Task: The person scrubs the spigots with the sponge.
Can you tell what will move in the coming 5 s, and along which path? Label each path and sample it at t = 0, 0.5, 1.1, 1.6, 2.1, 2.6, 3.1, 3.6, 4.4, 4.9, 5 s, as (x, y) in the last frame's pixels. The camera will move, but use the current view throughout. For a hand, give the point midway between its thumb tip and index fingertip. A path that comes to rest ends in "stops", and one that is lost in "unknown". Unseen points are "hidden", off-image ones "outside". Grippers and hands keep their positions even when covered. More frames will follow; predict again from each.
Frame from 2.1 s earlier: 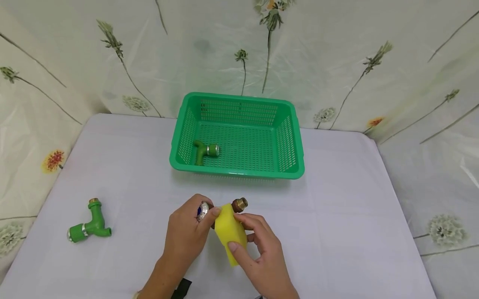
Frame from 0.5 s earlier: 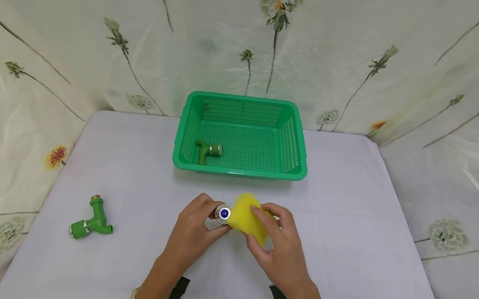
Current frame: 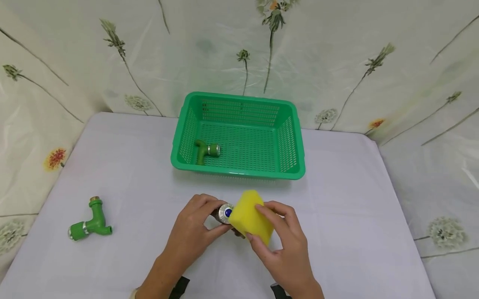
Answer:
yellow sponge: (251, 216) (257, 212) (240, 217) (250, 212) (242, 217) (258, 215) (250, 225) (259, 226) (248, 214) (247, 214) (242, 219)
brown spigot: (226, 216) (228, 220) (219, 219) (225, 218) (219, 218) (223, 217) (222, 216) (217, 211) (225, 204) stops
left hand: (238, 215) (240, 218) (239, 217) (238, 214) (235, 215) (237, 212) (236, 211) (227, 202) (227, 201) (229, 211) (228, 210)
right hand: (260, 217) (269, 213) (256, 215) (264, 211) (253, 220) (268, 217) (258, 225) (266, 224) (258, 210) (252, 217) (250, 223)

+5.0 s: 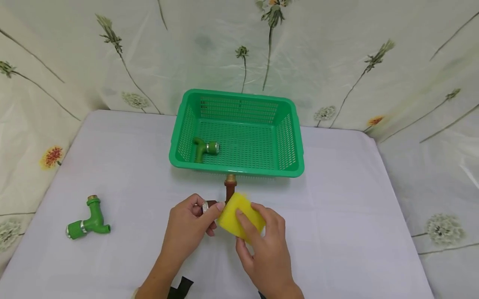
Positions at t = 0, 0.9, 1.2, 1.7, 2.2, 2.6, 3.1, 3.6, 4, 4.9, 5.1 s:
yellow sponge: (241, 217) (257, 236) (261, 245) (250, 247) (256, 235) (255, 235) (256, 233) (259, 223) (257, 224) (252, 228) (238, 221)
brown spigot: (224, 199) (232, 172) (234, 154) (234, 161) (231, 163) (227, 162) (226, 162) stops
large green spigot: (92, 223) (92, 223) (92, 223) (92, 223) (92, 223) (92, 223) (92, 223) (92, 223) (93, 222) (142, 202) (185, 207)
left hand: (227, 208) (235, 174) (237, 151) (236, 156) (233, 157) (230, 159) (226, 153) (141, 183) (110, 216) (159, 196) (198, 198)
right hand: (249, 221) (265, 239) (270, 247) (259, 248) (264, 234) (264, 234) (266, 232) (266, 222) (265, 221) (259, 223) (248, 219)

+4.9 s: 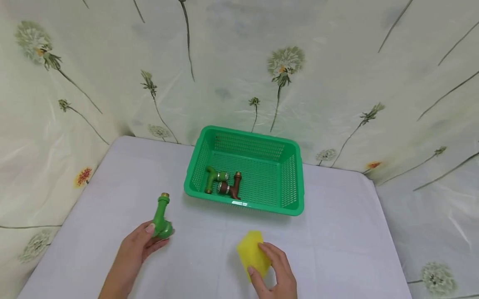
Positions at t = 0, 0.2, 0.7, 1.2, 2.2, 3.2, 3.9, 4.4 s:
yellow sponge: (254, 255) (243, 248) (230, 239) (252, 233) (254, 235) (254, 236) (254, 239) (233, 251)
large green spigot: (161, 223) (198, 231) (223, 221) (222, 238) (224, 238) (226, 243) (224, 246) (218, 234)
left hand: (173, 218) (209, 223) (231, 232) (231, 233) (232, 237) (234, 238) (232, 241) (229, 235)
right hand: (261, 251) (252, 246) (240, 242) (260, 234) (262, 237) (264, 238) (261, 242) (242, 254)

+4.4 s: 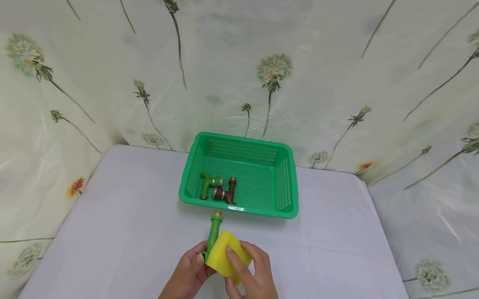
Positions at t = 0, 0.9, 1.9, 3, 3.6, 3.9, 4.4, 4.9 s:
yellow sponge: (228, 255) (229, 256) (258, 240) (229, 253) (269, 235) (228, 251) (244, 235) (257, 232)
large green spigot: (213, 238) (209, 238) (223, 244) (243, 236) (224, 247) (249, 236) (228, 253) (235, 262)
left hand: (224, 240) (221, 236) (234, 245) (234, 247) (230, 243) (232, 243) (237, 248) (242, 258)
right hand: (237, 258) (238, 257) (263, 240) (241, 252) (272, 237) (239, 247) (251, 235) (264, 228)

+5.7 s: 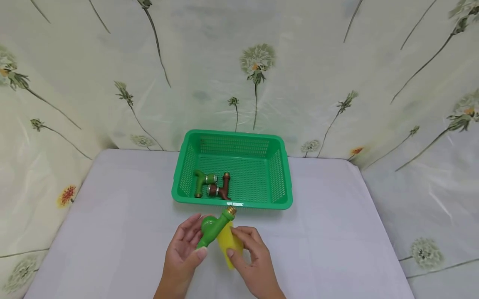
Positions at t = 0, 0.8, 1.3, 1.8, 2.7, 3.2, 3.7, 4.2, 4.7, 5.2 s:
yellow sponge: (231, 244) (228, 234) (231, 237) (221, 249) (228, 253) (221, 265) (234, 238) (243, 240) (248, 248) (251, 255)
large green spigot: (213, 229) (208, 228) (198, 226) (200, 228) (197, 228) (199, 233) (217, 254) (230, 261) (232, 271) (221, 259)
left hand: (215, 226) (225, 230) (215, 224) (216, 222) (217, 222) (218, 226) (237, 245) (245, 253) (245, 262) (236, 255)
right hand: (237, 235) (237, 235) (240, 237) (234, 248) (239, 252) (235, 254) (243, 237) (249, 242) (258, 246) (261, 259)

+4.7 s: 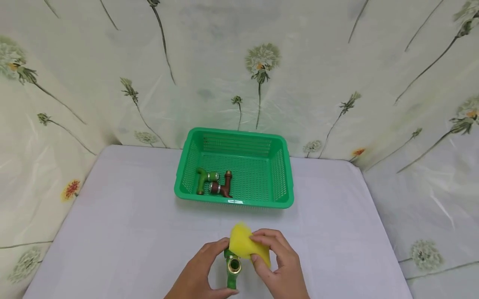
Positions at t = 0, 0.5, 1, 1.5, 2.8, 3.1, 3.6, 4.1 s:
large green spigot: (233, 267) (222, 255) (227, 259) (223, 252) (217, 245) (213, 243) (210, 241) (214, 245)
left hand: (245, 259) (238, 252) (241, 252) (241, 249) (231, 245) (227, 245) stops
right hand: (259, 243) (262, 256) (253, 242) (263, 240) (251, 237) stops

